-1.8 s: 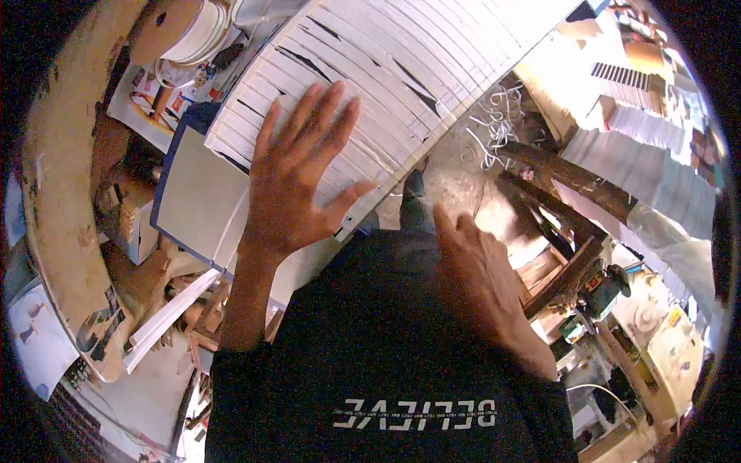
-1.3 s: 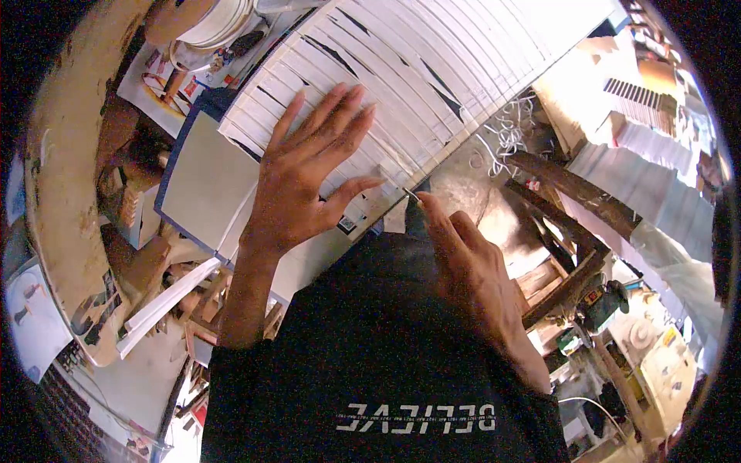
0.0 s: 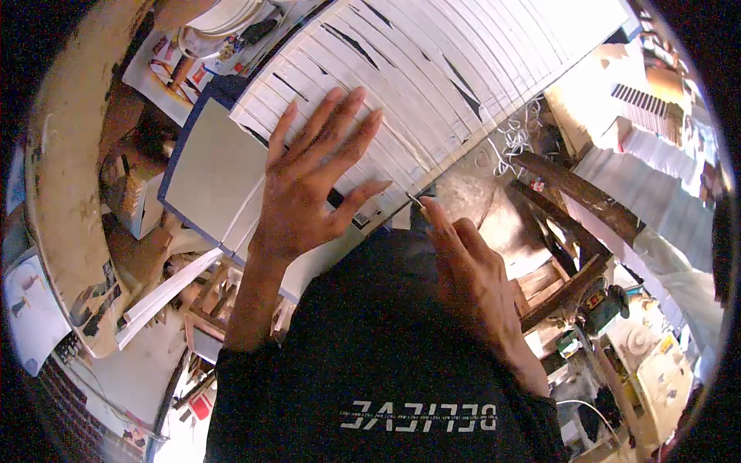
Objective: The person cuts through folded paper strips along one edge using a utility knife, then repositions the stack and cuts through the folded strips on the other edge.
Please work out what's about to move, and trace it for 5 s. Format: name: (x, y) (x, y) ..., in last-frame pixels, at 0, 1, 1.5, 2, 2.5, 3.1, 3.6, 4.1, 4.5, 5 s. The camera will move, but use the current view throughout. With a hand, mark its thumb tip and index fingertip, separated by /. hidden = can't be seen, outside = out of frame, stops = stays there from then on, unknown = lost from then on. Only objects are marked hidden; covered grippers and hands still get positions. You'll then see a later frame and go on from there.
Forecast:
yellow utility knife: (425, 208) (424, 210) (426, 215) (432, 222) (468, 251) (414, 220) (427, 234) (401, 229) (400, 230) (428, 259)
left hand: (377, 178)/(376, 117) (376, 179)/(378, 115) (377, 180)/(378, 114) (378, 179)/(379, 115) (369, 188)/(366, 124) (364, 189)/(366, 126) (363, 190)/(366, 126) (352, 196)/(344, 136) (350, 194)/(345, 136) (346, 194)/(344, 135)
right hand: (444, 254)/(429, 202) (447, 268)/(427, 199) (446, 264)/(430, 210) (452, 277)/(437, 221) (475, 275)/(470, 242) (432, 264)/(416, 214) (438, 281)/(429, 228) (414, 259)/(400, 221) (416, 260)/(401, 223) (443, 306)/(433, 261)

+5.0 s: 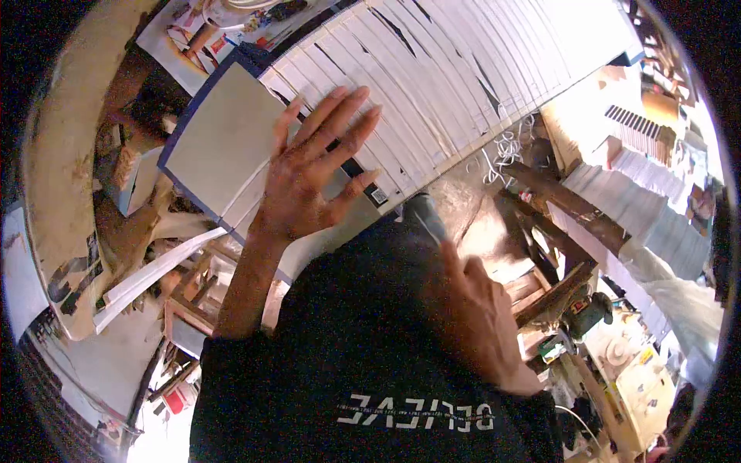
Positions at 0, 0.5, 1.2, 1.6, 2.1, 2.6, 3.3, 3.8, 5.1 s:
yellow utility knife: (440, 243) (403, 210) (415, 232) (465, 236) (446, 96) stops
left hand: (370, 170)/(378, 111) (364, 180)/(358, 116) (365, 179)/(362, 117) (345, 190)/(328, 131) (367, 354)/(362, 361) (450, 372)/(442, 379) (523, 416)/(504, 417) (512, 442)/(489, 444) outside
right hand: (453, 290)/(446, 245) (421, 257)/(406, 202) (424, 285)/(422, 228) (478, 260)/(467, 237) (416, 274)/(406, 263) (450, 317)/(458, 295) (554, 269)/(555, 266) (458, 356)/(440, 371) (469, 367)/(453, 375)

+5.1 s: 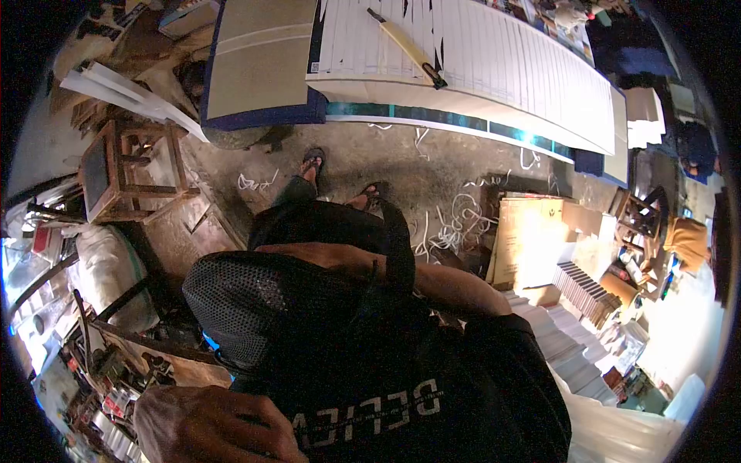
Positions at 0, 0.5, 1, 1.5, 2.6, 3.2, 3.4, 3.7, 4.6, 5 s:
yellow utility knife: (408, 47) (408, 47) (408, 47) (408, 47) (408, 47) (408, 52) (371, 50) (471, 55) (650, 117) (636, 88)
left hand: outside outside (136, 336)/(141, 236) (155, 324)/(169, 224) (255, 356)/(242, 345) (210, 220)/(196, 204) (266, 164)/(251, 152) (398, 88)/(382, 85) (600, 171)/(593, 164) (609, 133)/(607, 112)
right hand: (270, 249)/(250, 267) (265, 253)/(246, 272) (264, 254)/(245, 273) (263, 254)/(246, 276) (427, 269)/(419, 278) (417, 73)/(441, 57) (392, 60)/(409, 41) (520, 72)/(518, 56) (668, 111)/(663, 103) (661, 70)/(651, 58)

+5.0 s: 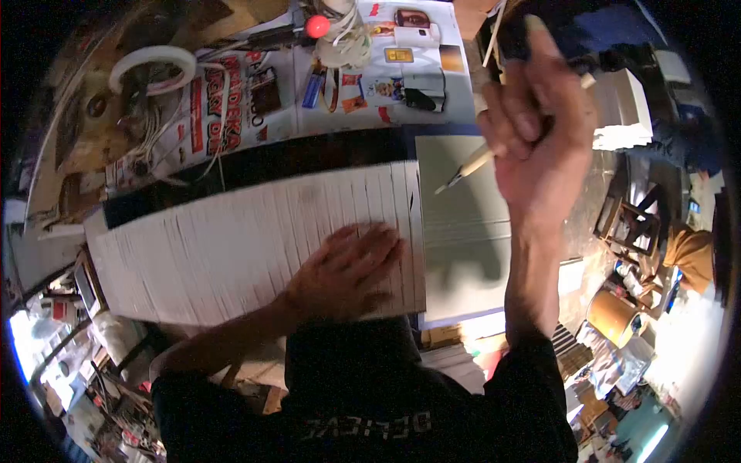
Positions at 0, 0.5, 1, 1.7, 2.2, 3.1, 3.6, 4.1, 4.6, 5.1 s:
yellow utility knife: (509, 137) (435, 137) (424, 143) (418, 105) (411, 133) (394, 92) (461, 125) (451, 159) (415, 145) (400, 113)
left hand: (390, 293)/(398, 243) (383, 303)/(387, 259) (372, 291)/(392, 265) (376, 316)/(390, 263) (375, 326)/(388, 264) (375, 331)/(388, 268) (371, 320)/(384, 263) (372, 324)/(381, 272) (367, 313)/(379, 267) (369, 309)/(376, 266)
right hand: (560, 53)/(507, 22) (426, 52)/(394, 53) (410, 59)/(387, 63) (386, 57)/(375, 69) (390, 58)/(379, 75) (357, 56)/(357, 77) (444, 95)/(437, 66) (477, 80)/(423, 57) (354, 78)/(314, 70) (331, 70)/(307, 70)

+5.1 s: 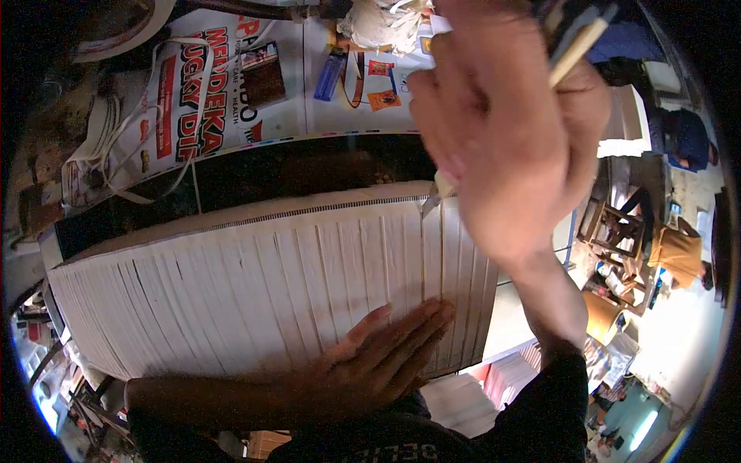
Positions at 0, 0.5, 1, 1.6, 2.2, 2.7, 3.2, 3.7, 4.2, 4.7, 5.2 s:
yellow utility knife: (504, 125) (544, 191) (510, 195) (493, 190) (484, 180) (476, 110) (438, 84) (471, 66) (613, 195) (628, 214) (588, 210)
left hand: (424, 374)/(433, 322) (434, 387)/(450, 329) (432, 389)/(452, 328) (430, 387)/(450, 324) (431, 386)/(451, 327) (433, 387)/(451, 327) (429, 386)/(449, 321) (428, 392)/(453, 320) (425, 393)/(450, 322) (433, 391)/(451, 323) (430, 384)/(447, 320)
right hand: (479, 32)/(411, 20) (617, 71)/(520, 9) (581, 80)/outside (554, 68)/(420, 11) (512, 73)/(405, 71) (441, 26)/(400, 45) outside/(364, 30) outside (649, 145)/(621, 167) (651, 170)/(630, 163) (624, 215)/(616, 201)

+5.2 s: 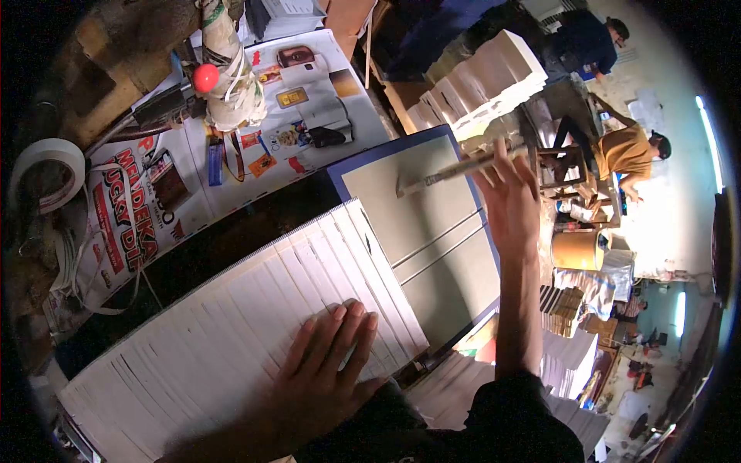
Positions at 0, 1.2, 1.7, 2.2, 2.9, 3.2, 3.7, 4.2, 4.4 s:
yellow utility knife: (465, 168) (456, 222) (423, 215) (236, 177) (199, 207) (218, 194) (224, 189) (193, 195) (187, 200)
left hand: (382, 381)/(367, 321) (376, 382)/(359, 322) (345, 393)/(324, 349) (341, 390)/(319, 346) (338, 389)/(326, 343) (334, 387)/(324, 343) (338, 391)/(329, 346) (335, 387)/(325, 341) (335, 388)/(325, 340)
right hand: (503, 151)/(491, 144) (457, 226)/(439, 223) (443, 271)/(396, 145) (215, 140)/(208, 102) (162, 119)/(194, 188) (183, 103)/(200, 171) (196, 102)/(176, 153) (155, 137)/(188, 191) (147, 145)/(184, 200)

